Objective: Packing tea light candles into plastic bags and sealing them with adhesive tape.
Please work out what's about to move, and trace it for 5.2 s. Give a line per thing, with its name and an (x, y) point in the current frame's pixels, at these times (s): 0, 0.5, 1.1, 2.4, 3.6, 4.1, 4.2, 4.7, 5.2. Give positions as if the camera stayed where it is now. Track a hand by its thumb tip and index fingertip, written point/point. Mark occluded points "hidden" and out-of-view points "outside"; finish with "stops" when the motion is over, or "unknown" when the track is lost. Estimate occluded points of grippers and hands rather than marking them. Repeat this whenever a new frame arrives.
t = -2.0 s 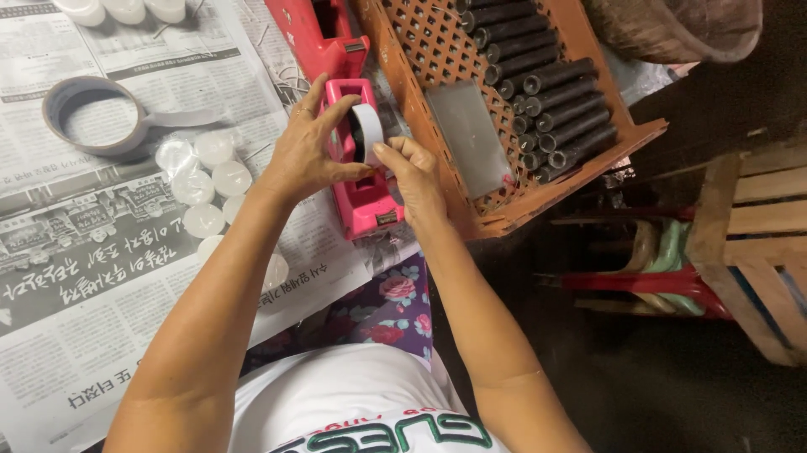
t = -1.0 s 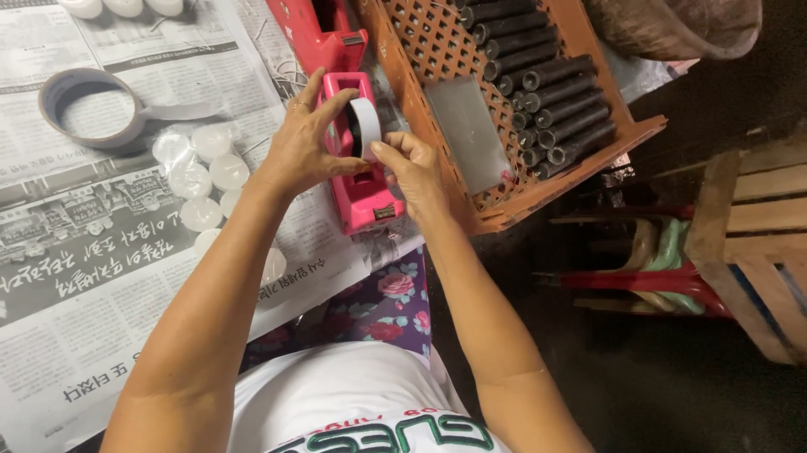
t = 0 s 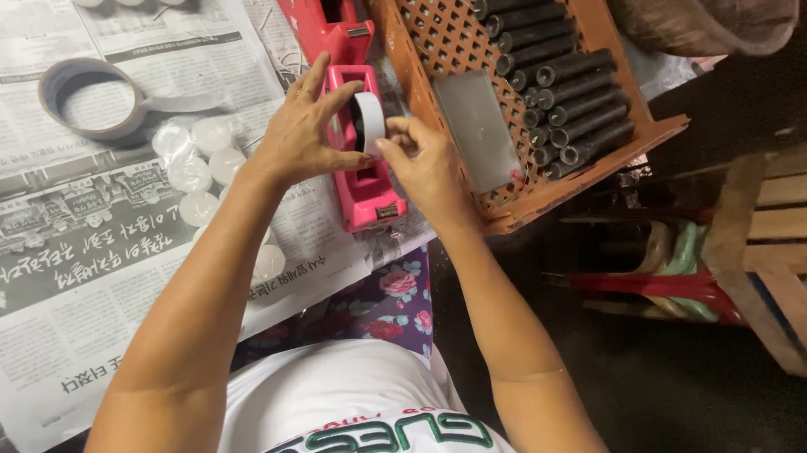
left hand: (366, 163)/(359, 83) (372, 157)/(362, 79) (371, 172)/(362, 86) (382, 171)/(374, 91) (389, 170)/(371, 92) (389, 171)/(373, 95) (388, 171)/(374, 94) stops
right hand: (377, 142)/(378, 130) (381, 103)/(377, 107) (390, 123)/(381, 108) (384, 119)/(380, 107) (388, 119)/(385, 105) (381, 121)/(381, 101) (381, 125)/(382, 101) (391, 124)/(381, 97) (392, 138)/(392, 132)

